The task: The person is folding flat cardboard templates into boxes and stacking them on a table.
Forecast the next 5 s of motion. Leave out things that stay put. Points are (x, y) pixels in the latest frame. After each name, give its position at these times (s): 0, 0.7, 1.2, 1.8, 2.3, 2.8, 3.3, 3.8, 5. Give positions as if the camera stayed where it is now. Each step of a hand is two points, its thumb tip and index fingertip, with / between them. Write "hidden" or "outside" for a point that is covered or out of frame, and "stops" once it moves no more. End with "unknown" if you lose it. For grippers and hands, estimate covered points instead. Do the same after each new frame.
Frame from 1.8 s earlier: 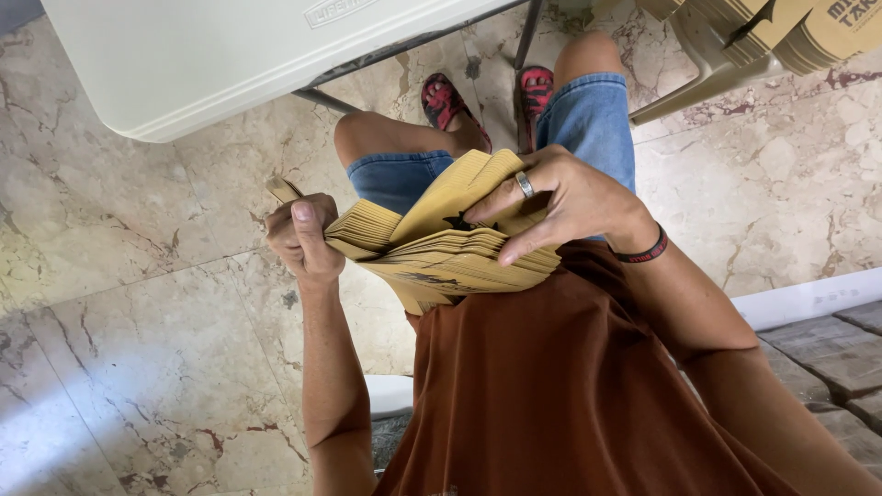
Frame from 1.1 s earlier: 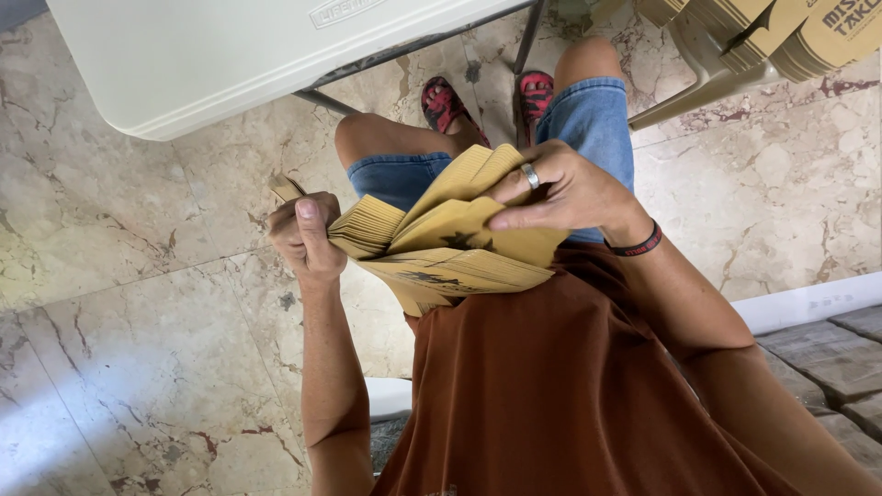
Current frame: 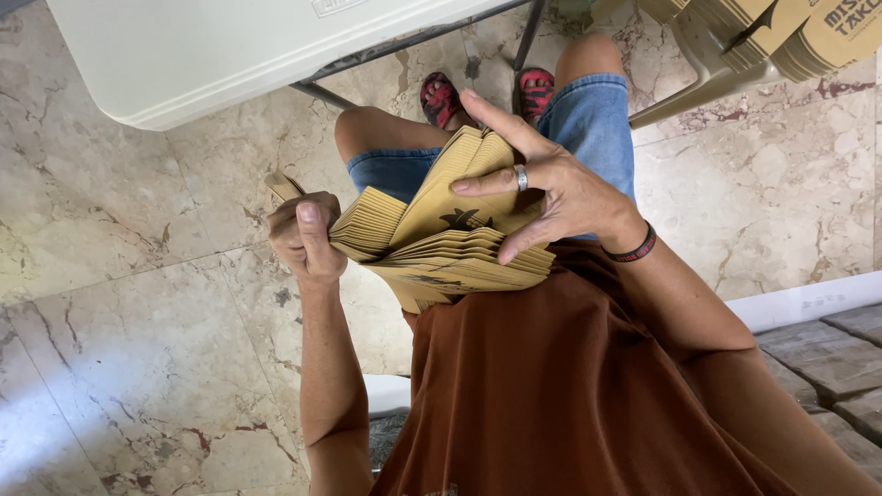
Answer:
bundle of printed cardboard box templates: (434, 231) (436, 232) (431, 232) (427, 235) (427, 236) (429, 234) (428, 234) (428, 239) (428, 194)
left hand: (308, 204)/(313, 248) (311, 205)/(316, 248) (314, 200)/(317, 244) (313, 204)/(316, 249) (316, 202)/(321, 246) (316, 203)/(319, 247) (318, 204)/(318, 247) (318, 209)/(320, 252) (393, 150)/(379, 134)
right hand: (501, 262)/(460, 191) (486, 230)/(466, 191) (485, 284)/(447, 211) (487, 267)/(447, 211) (470, 202)/(438, 204) (477, 282)/(439, 216) (481, 272)/(442, 214) (473, 252)/(466, 239) (472, 270)/(460, 258)

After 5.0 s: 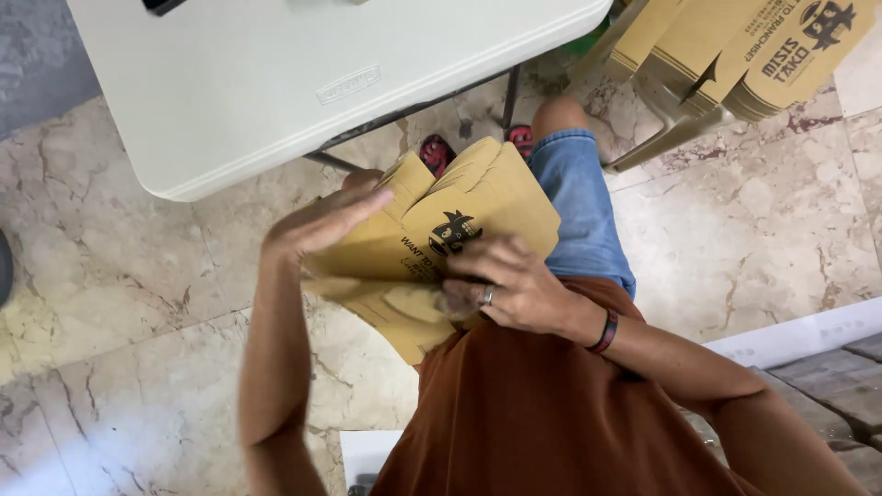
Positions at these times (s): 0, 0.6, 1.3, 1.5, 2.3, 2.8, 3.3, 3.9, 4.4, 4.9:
bundle of printed cardboard box templates: (420, 241) (442, 255) (441, 250) (435, 264) (428, 258) (428, 260) (482, 248) (499, 249) (507, 249) outside
thin batch of printed cardboard box templates: (400, 306) (796, 96) (739, 17) stops
left hand: (387, 205)/(378, 194) (392, 229)/(369, 184) (415, 234)/(395, 182) (410, 250)/(399, 214) (317, 248)/(281, 233) (358, 277)/(352, 250) (453, 266)/(464, 231) (405, 311)/(339, 244) (425, 282)/(404, 255) outside
right hand: (463, 307)/(452, 296) outside (820, 37)/(824, 42) (554, 220)/(542, 170) (500, 220)/(492, 204) (493, 224)/(485, 208) (690, 217)/(625, 160) (581, 254)/(587, 234) (584, 250)/(594, 251) outside

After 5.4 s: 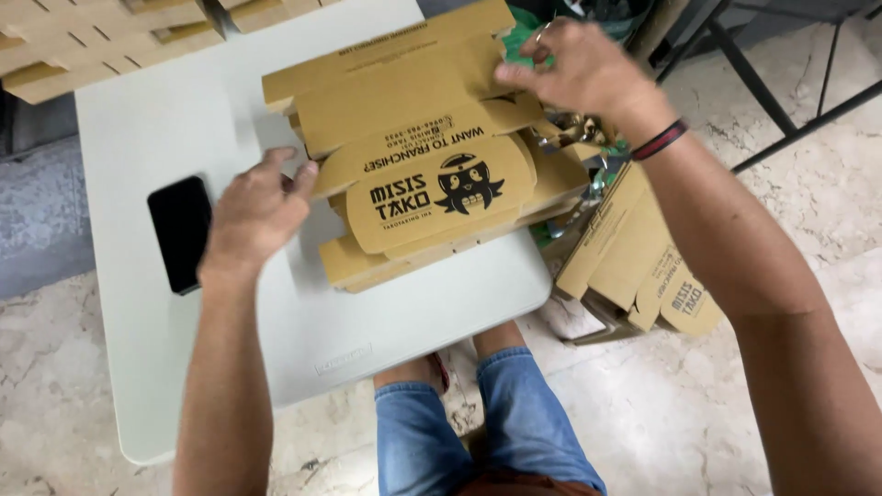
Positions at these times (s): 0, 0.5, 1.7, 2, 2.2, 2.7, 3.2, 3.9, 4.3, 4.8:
second bundle of printed cardboard box templates: (637, 258) (637, 258) (637, 258) (637, 258) (637, 258) (637, 258) (637, 258) (652, 254) stops
left hand: (317, 169)/(298, 153) (330, 195)/(328, 161) (310, 217)/(287, 160) (279, 316)/(272, 334) (261, 328)/(273, 339) (259, 332)/(268, 335) (263, 325)/(273, 338) (264, 334)/(275, 341) (264, 334)/(275, 350) (273, 339)/(278, 340)
right hand: (496, 83)/(521, 64) (553, 114)/(547, 98) (553, 118)/(566, 69) (670, 234)/(676, 233) (559, 399)/(566, 377) (707, 342)/(721, 343) (688, 291)/(698, 298) (684, 287)/(711, 297) (683, 288)/(710, 297) (690, 292)/(706, 296)

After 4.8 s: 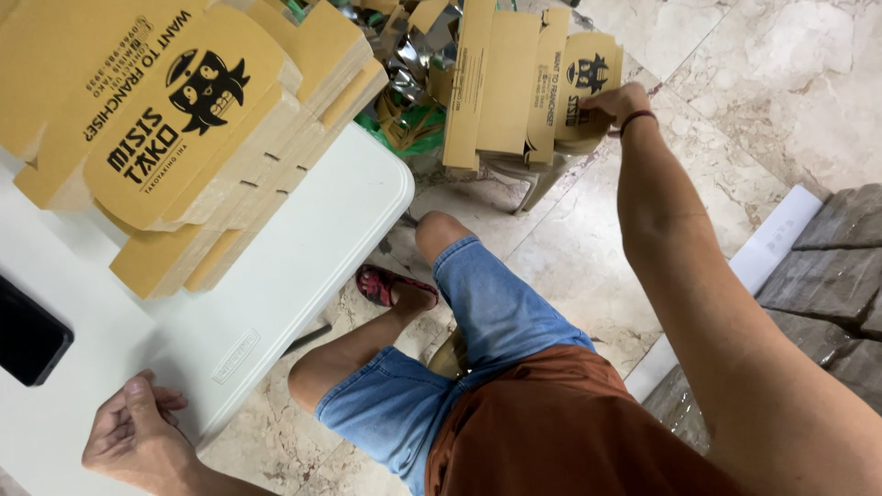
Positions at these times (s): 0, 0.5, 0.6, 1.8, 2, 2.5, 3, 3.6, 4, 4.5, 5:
second bundle of printed cardboard box templates: (531, 90) (530, 86) (537, 76) (148, 233) (104, 266) (59, 289) (95, 281) (110, 286) (143, 246) (110, 295) (119, 320)
left hand: (136, 379)/(149, 376) (140, 384)/(146, 379) (135, 382)/(144, 380) (145, 369)/(113, 371) (141, 378)/(109, 372) (143, 374)/(100, 383) (172, 364)/(149, 355) (168, 365)/(137, 358) (165, 365)/(152, 352) stops
right hand: (579, 106)/(598, 103) (576, 88)/(576, 77) (580, 69)/(585, 57) unknown

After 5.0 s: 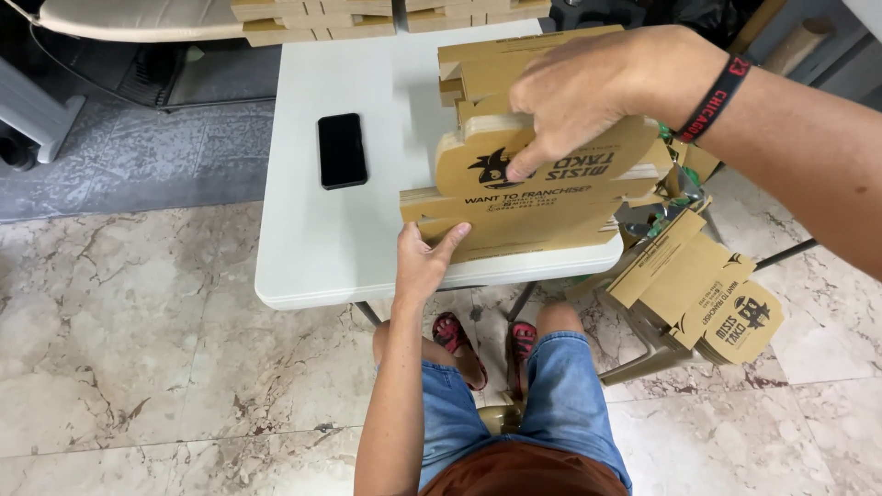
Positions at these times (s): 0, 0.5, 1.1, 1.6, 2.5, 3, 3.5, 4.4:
second bundle of printed cardboard box templates: (531, 186) (543, 240) (513, 330) (505, 396) (462, 418) stops
left hand: (466, 228)/(448, 223) (378, 282)/(343, 242) (475, 341)/(460, 344) (439, 373)/(428, 377) (400, 412)/(402, 391) (470, 331)/(453, 318) (470, 340)/(451, 372) (477, 343)/(471, 335)
right hand: (504, 182)/(552, 139) (527, 229)/(598, 187) (567, 331)/(613, 354) (585, 328)/(600, 297) (482, 352)/(530, 356) (465, 367)/(517, 374) (473, 385)/(505, 376) (467, 376)/(519, 380)

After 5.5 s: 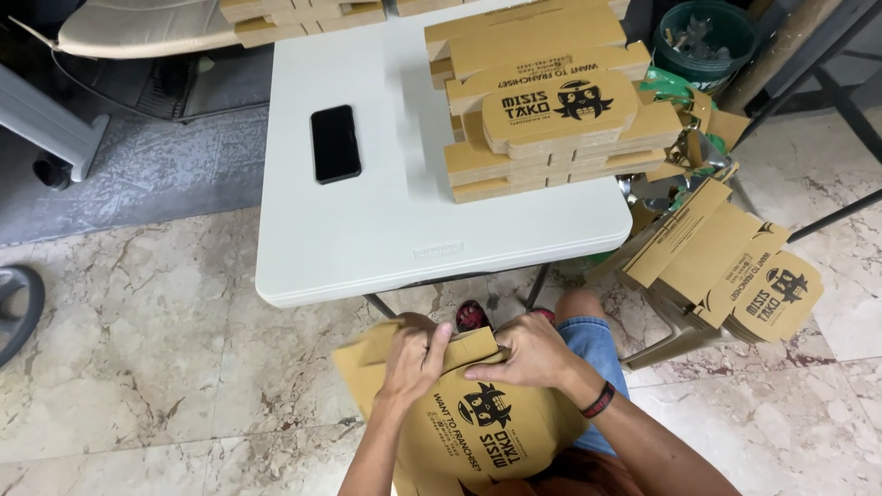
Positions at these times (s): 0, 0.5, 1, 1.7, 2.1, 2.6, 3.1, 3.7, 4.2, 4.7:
second bundle of printed cardboard box templates: (462, 416) (454, 417) (460, 418) (465, 417) (455, 419) (455, 414) (463, 415) (454, 410) (483, 410) (487, 426)
left hand: (449, 330)/(431, 366) (461, 364)/(450, 349) (446, 339)/(429, 375) (421, 334)/(441, 352) (426, 362)/(453, 357) (460, 335)/(447, 361) (451, 338)/(431, 374) (444, 328)/(431, 371) (415, 345)/(408, 389) (396, 375)/(398, 418)
right hand: (466, 380)/(518, 368) (462, 377)/(514, 375) (460, 387)/(509, 382) (468, 386)/(503, 370) (466, 383)/(510, 382) (466, 380)/(524, 374) (466, 391)/(521, 373) (466, 383)/(520, 377) (550, 328)/(537, 344) (569, 445)/(544, 431)

